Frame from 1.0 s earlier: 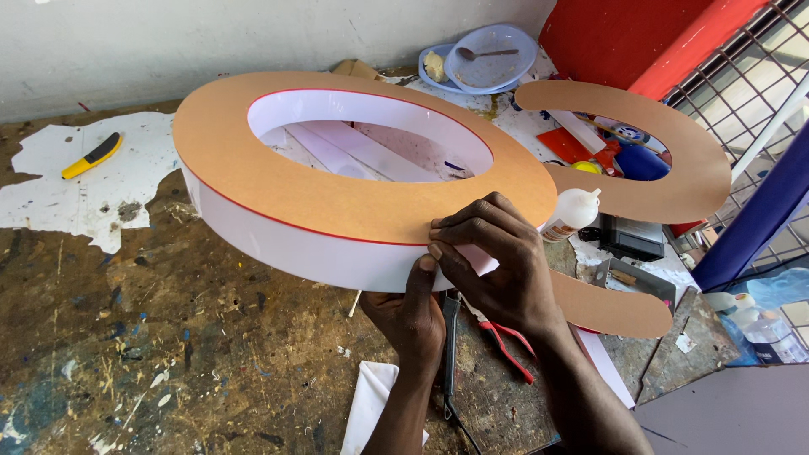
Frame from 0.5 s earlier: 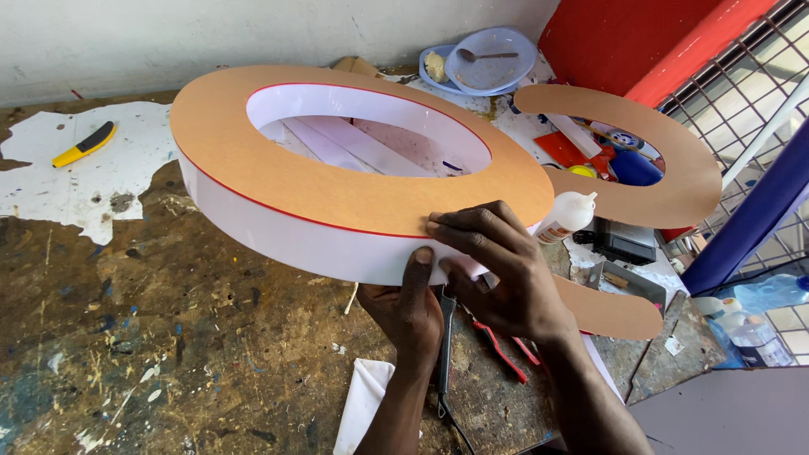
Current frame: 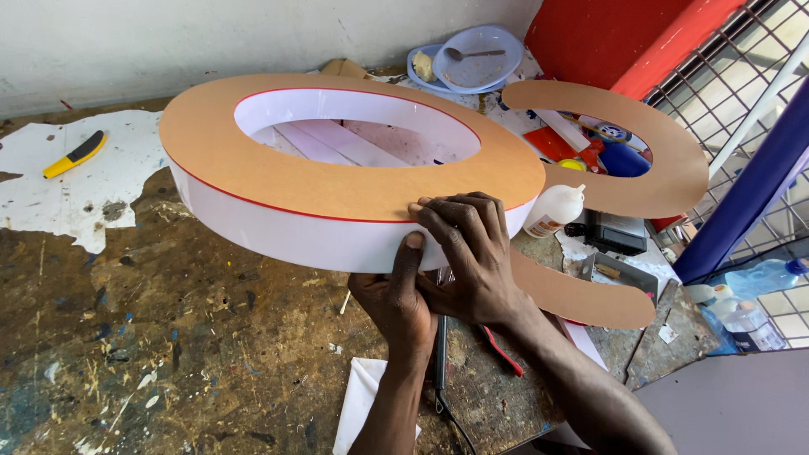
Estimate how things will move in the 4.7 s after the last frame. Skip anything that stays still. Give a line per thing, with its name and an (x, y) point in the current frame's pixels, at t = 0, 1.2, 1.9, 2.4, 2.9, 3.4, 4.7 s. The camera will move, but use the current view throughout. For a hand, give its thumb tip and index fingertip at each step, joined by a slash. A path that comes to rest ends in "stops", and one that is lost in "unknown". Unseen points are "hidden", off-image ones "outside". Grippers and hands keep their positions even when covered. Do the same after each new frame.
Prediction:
large O-shaped channel letter with brown face and white sides: (344, 186) (339, 186) (341, 177) (345, 175) (346, 172) (352, 159) (363, 148)
left hand: (421, 236)/(405, 229) (413, 228)/(391, 223) (385, 265)/(372, 252) (378, 246)/(366, 227) (370, 237)/(360, 223) (379, 221)/(371, 210) (398, 206)/(387, 195)
right hand: (421, 252)/(413, 213) (398, 251)/(408, 224) (390, 260)/(408, 214) (382, 259)/(398, 206) (379, 256)/(396, 204) (392, 242)/(411, 215) (406, 229)/(422, 180)

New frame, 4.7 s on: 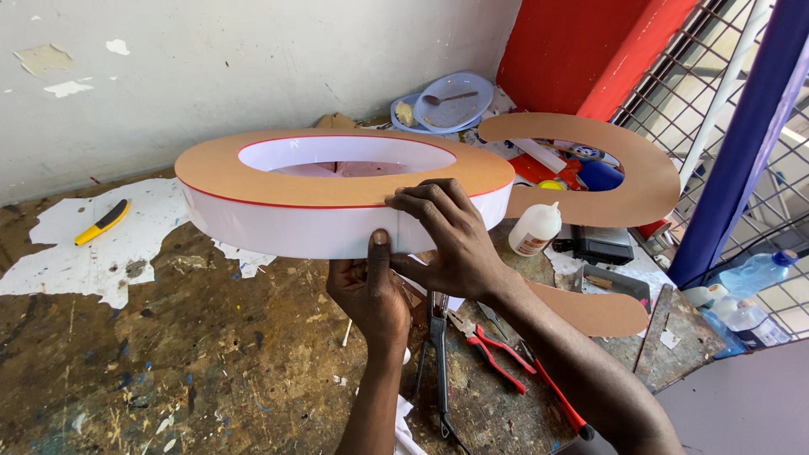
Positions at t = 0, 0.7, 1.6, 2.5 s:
large O-shaped channel letter with brown face and white sides: (341, 188) (328, 242) (354, 285) (368, 306)
left hand: (377, 235)/(367, 226) (327, 281)/(277, 271) (299, 326)/(288, 312) (278, 348)/(278, 332)
right hand: (386, 254)/(392, 209) (416, 305)/(402, 250) (408, 340)/(376, 278) (497, 277)/(486, 279)

